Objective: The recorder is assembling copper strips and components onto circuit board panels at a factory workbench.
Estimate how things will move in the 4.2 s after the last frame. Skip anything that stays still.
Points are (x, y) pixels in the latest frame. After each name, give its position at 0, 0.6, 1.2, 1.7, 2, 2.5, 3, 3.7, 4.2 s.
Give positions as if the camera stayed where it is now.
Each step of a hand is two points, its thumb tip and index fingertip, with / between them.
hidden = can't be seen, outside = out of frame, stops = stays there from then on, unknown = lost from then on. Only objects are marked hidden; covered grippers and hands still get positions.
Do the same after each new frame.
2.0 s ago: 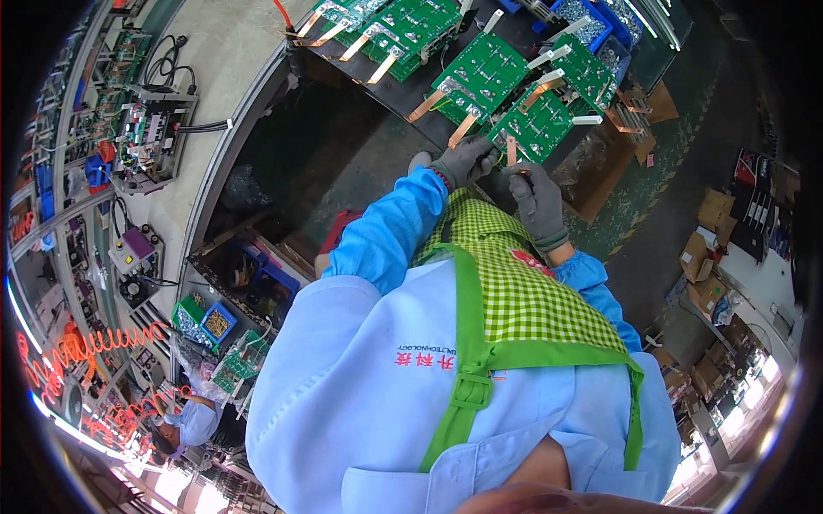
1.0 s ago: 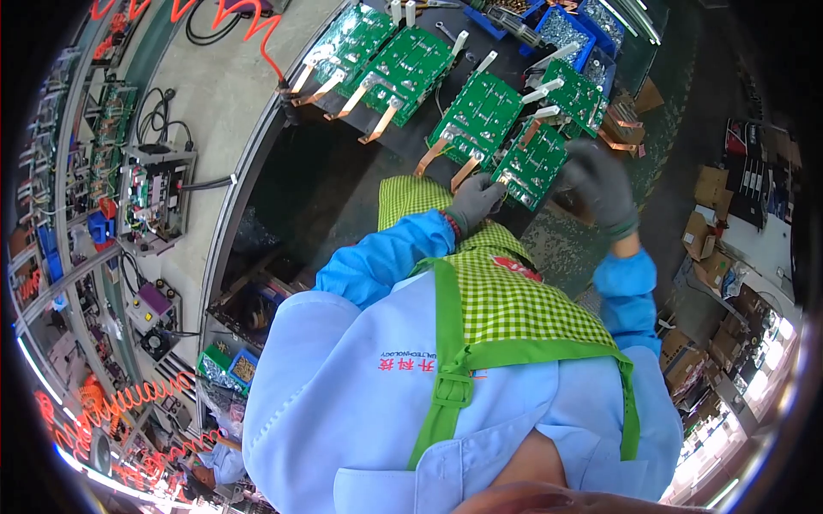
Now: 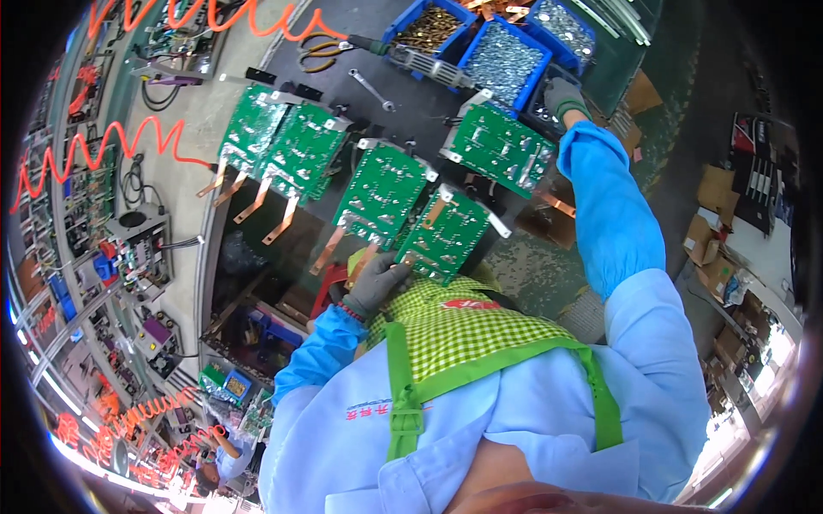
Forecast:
copper strip: (404, 265) (406, 265) (412, 263) (415, 259) (414, 255) (415, 249) (417, 251) (412, 262) (416, 259)
left hand: (408, 262)/(413, 266) (411, 266)/(416, 262) (413, 260)/(418, 263) (416, 260)/(418, 258) (416, 256)/(418, 257) (419, 254)/(419, 255) (417, 252)/(419, 258) (420, 256)/(422, 256) (423, 250)/(424, 252)
right hand: (549, 91)/(551, 87) (552, 95)/(549, 88) (519, 73)/(515, 64) (515, 73)/(513, 68) (516, 61)/(518, 56) (544, 43)/(554, 40) (418, 254)/(423, 240) (424, 250)/(426, 240) (423, 254)/(421, 247)

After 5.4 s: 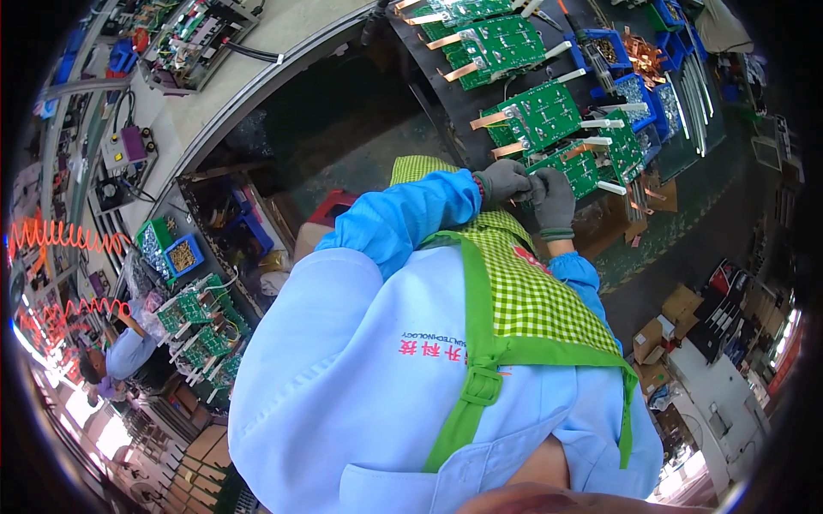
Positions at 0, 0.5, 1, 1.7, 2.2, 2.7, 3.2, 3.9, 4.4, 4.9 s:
copper strip: (576, 152) (576, 152) (576, 152) (576, 152) (576, 152) (576, 152) (576, 152) (576, 152) (579, 167) (552, 281)
left hand: (528, 186)/(525, 190) (529, 186)/(525, 191) (529, 186)/(528, 190) (524, 189)/(528, 193) (522, 189)/(525, 191) (522, 188)/(529, 190) (524, 188)/(526, 190) (519, 187)/(523, 186) (479, 221)/(486, 214) (515, 211)/(517, 204)
right hand: (534, 178)/(539, 174) (535, 180)/(537, 171) (534, 179)/(538, 175) (532, 177)/(539, 174) (532, 181)/(537, 175) (528, 180)/(534, 176) (530, 183)/(541, 177) (552, 180)/(564, 174) (598, 168)/(603, 168) (544, 281)/(541, 272)

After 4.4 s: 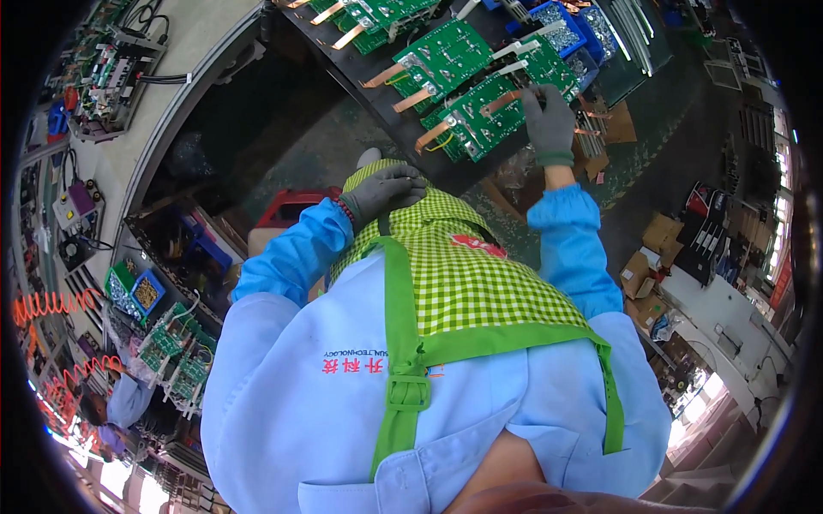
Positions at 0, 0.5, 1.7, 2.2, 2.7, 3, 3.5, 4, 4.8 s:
copper strip: (502, 102) (499, 230) (463, 182) (469, 152) (465, 156) stops
left hand: (409, 184)/(417, 175) (448, 165)/(451, 158) (468, 165)/(472, 165) (471, 156)/(465, 166) (458, 162)/(454, 176) (460, 163)/(455, 176) (456, 163)/(451, 178) (466, 160)/(463, 170) (470, 160)/(467, 168)
right hand: (524, 98)/(532, 97) (490, 231)/(485, 221) (464, 168)/(456, 173) (569, 149)/(555, 144) (576, 87)/(572, 78) (564, 83)/(563, 76) (550, 48)/(546, 44) (555, 36)/(555, 34) (480, 158)/(480, 148)

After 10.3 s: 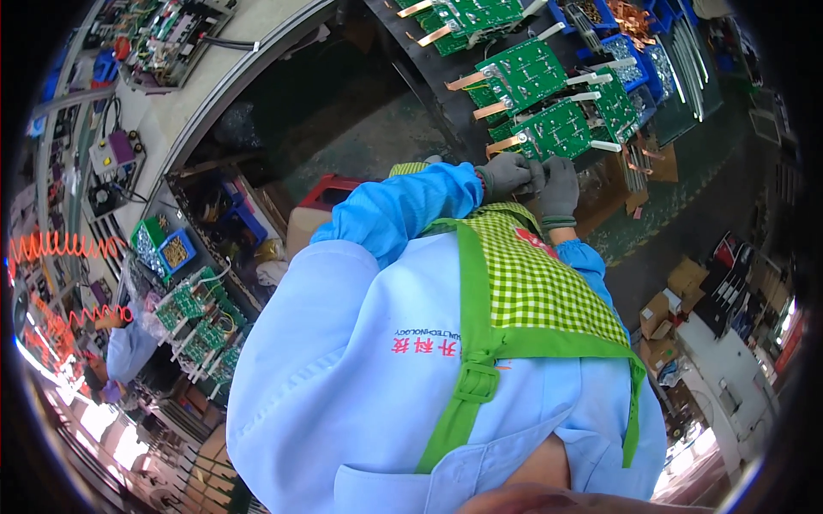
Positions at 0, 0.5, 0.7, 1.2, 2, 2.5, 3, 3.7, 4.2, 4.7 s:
left hand: (531, 177)/(531, 184) (535, 175)/(532, 183) (533, 174)/(528, 184) (535, 175)/(532, 181) (537, 175)/(531, 183) (533, 176)/(532, 181) (531, 178)/(529, 184) (523, 186)/(525, 182) (520, 178)/(523, 178) (464, 179)/(470, 174)
right hand: (537, 166)/(545, 167) (538, 163)/(546, 161) (539, 166)/(546, 159) (537, 156)/(536, 147) (541, 172)/(543, 164) (537, 172)/(543, 166) (538, 174)/(538, 167) (532, 178)/(540, 169) (529, 180)/(538, 174) (570, 202)/(576, 199)

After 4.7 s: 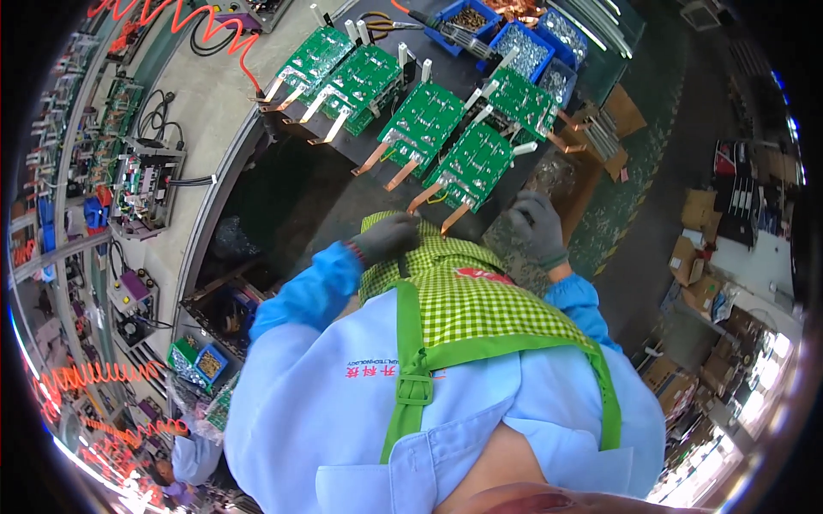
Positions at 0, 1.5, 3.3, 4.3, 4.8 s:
pneumatic screwdriver: (467, 41) (455, 36) outside (90, 65) (103, 50)
open welding machine chassis: (145, 188) (145, 188) (145, 188) (150, 183) (180, 117)
grey conveyor pallet board: (203, 103) (203, 103) (203, 103) (228, 97) (257, 52)
purple machine panel with power cord: (247, 15) (247, 15) (247, 15) outside outside
left hand: (414, 235)/(420, 228) (416, 58)/(408, 58) (226, 221)/(223, 216) (195, 230)/(192, 227) (218, 182)/(216, 173)
right hand: (513, 216)/(519, 210) (472, 67)/(467, 36) (436, 131)/(443, 8) (135, 64)/(168, 6) (148, 61)/(184, 7)

